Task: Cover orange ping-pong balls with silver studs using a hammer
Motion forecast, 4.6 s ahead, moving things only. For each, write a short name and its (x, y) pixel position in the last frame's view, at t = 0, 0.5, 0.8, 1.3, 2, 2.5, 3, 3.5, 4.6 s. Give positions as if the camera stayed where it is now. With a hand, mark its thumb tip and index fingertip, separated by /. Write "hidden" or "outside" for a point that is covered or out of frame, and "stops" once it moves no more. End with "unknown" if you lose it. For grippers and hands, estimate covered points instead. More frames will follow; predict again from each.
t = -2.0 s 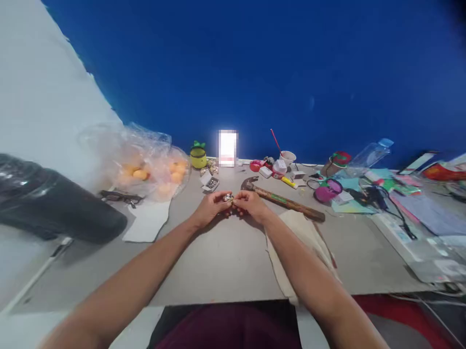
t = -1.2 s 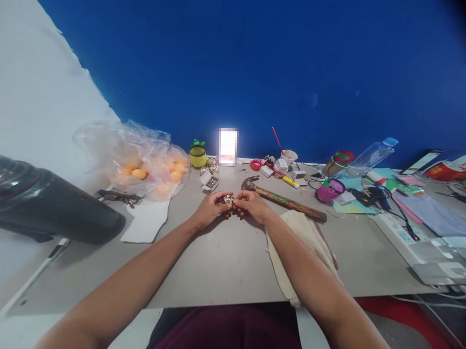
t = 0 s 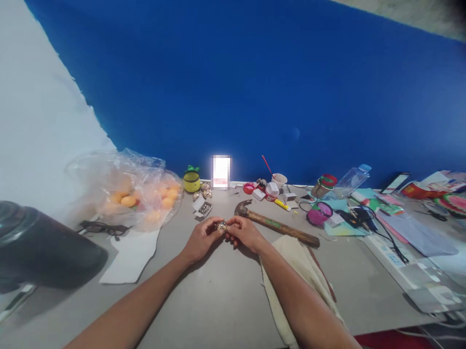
claw hammer with wooden handle: (275, 225) (275, 225) (275, 225) (270, 221) (264, 219) (264, 216) (263, 222) stops
right hand: (223, 228)/(226, 226) (238, 218)/(234, 218) (251, 216)/(251, 206) (246, 214)/(248, 210) (241, 215)/(240, 213) (243, 213)/(243, 209) (241, 213)/(241, 211) stops

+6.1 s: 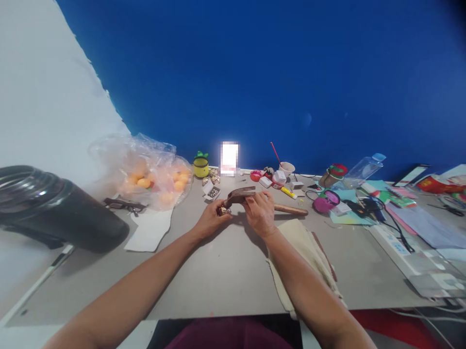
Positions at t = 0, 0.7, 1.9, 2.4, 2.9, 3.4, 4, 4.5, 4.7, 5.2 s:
claw hammer with wooden handle: (267, 205) (267, 204) (265, 205) (271, 203) (279, 208) stops
left hand: (231, 216)/(231, 209) (232, 215)/(229, 209) (231, 217)/(230, 211) (231, 212)/(232, 204) (229, 210)/(230, 203) (229, 215)/(229, 207) (233, 211)/(231, 203) (235, 215)/(234, 203) (234, 210)/(235, 204) (234, 205)/(233, 208)
right hand: (245, 200)/(245, 200) (245, 199)/(246, 199) (243, 202)/(243, 202) (247, 198)/(248, 197) (255, 197)/(255, 189) (251, 202)/(250, 196) (243, 202)/(239, 202) (232, 213)/(228, 202) (231, 213)/(228, 202) (234, 194)/(228, 197)

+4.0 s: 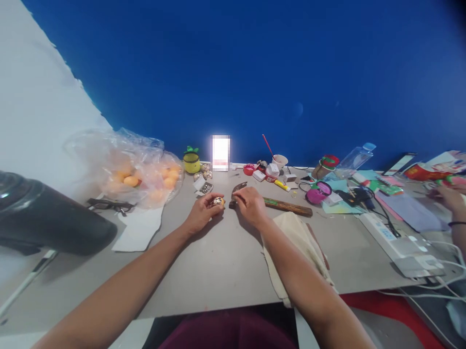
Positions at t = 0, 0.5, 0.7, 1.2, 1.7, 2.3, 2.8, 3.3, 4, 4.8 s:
orange ping-pong ball partly covered with silver studs: (218, 202) (222, 203) (223, 204) (221, 203) (222, 203) (218, 198) (211, 199) (186, 192) (197, 201) (209, 198)
left hand: (225, 206)/(223, 198) (227, 210)/(225, 198) (226, 206)/(227, 199) (225, 201)/(225, 203) (225, 202)/(225, 203) (223, 200)/(221, 196) (214, 198)/(215, 195) (197, 189)/(197, 188) (203, 198)/(205, 200) (211, 203)/(210, 188)
right hand: (235, 197)/(231, 197) (224, 208)/(220, 197) (223, 209)/(220, 198) (225, 189)/(220, 192) (226, 169)/(222, 179) (227, 179)/(222, 188) (227, 184)/(222, 190) (223, 188)/(221, 195) (220, 190)/(219, 196) (211, 202)/(206, 193)

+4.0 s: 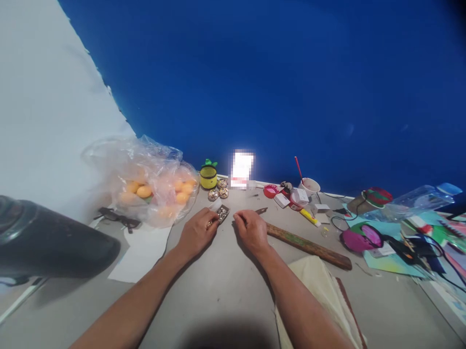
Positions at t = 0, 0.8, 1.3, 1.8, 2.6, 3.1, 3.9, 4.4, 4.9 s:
orange ping-pong ball partly covered with silver studs: (209, 224) (223, 226) (236, 213) (235, 214) (243, 208) (243, 207) (243, 206) (247, 206) (256, 201)
yellow mesh cup with green leaves: (208, 176) (208, 176) (209, 176) (210, 176) (214, 203) (218, 205) (218, 202) (205, 189) (208, 184)
left hand: (216, 221)/(218, 223) (226, 234)/(226, 212) unknown
right hand: (236, 215)/(235, 221) (225, 231)/(221, 219) (232, 218)/(235, 209) (232, 219)/(234, 210) (237, 213)/(241, 205) (239, 212)/(241, 204) (239, 212)/(241, 204) (241, 210)/(244, 203) (250, 204)/(255, 196)

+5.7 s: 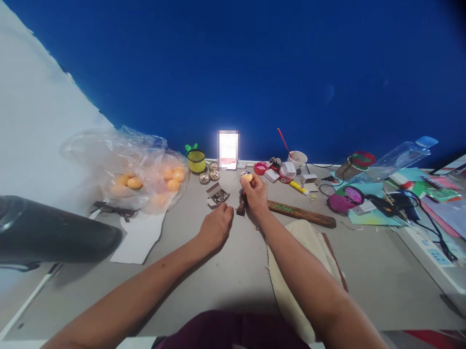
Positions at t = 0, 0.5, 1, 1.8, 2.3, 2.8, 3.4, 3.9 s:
orange ping-pong ball partly covered with silver studs: (246, 176) (247, 178) (243, 178) (236, 181) (232, 184) (240, 179) (236, 181) (240, 179)
left hand: (231, 216)/(231, 218) (219, 193)/(224, 197) (235, 207)/(237, 209) (236, 209)/(237, 204) (228, 220)/(233, 219) (222, 196)/(226, 199) (225, 202)/(227, 204) (254, 229)/(255, 229)
right hand: (242, 177)/(244, 180) (242, 177)/(243, 179) (238, 181)/(240, 178) (232, 188)/(233, 176) (227, 191)/(229, 183) (234, 183)/(236, 178) (231, 185)/(234, 179) (235, 182)/(237, 178)

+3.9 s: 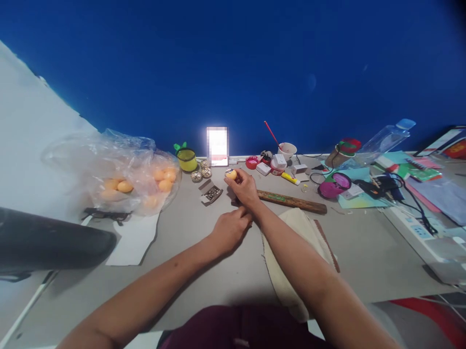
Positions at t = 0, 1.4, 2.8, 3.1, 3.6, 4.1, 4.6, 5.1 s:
orange ping-pong ball partly covered with silver studs: (231, 174) (220, 182) stops
left hand: (248, 222)/(250, 221) (210, 183)/(211, 183) (216, 186)/(215, 188) stops
right hand: (226, 177)/(228, 173) (216, 189)/(219, 179) (215, 190)/(220, 182) stops

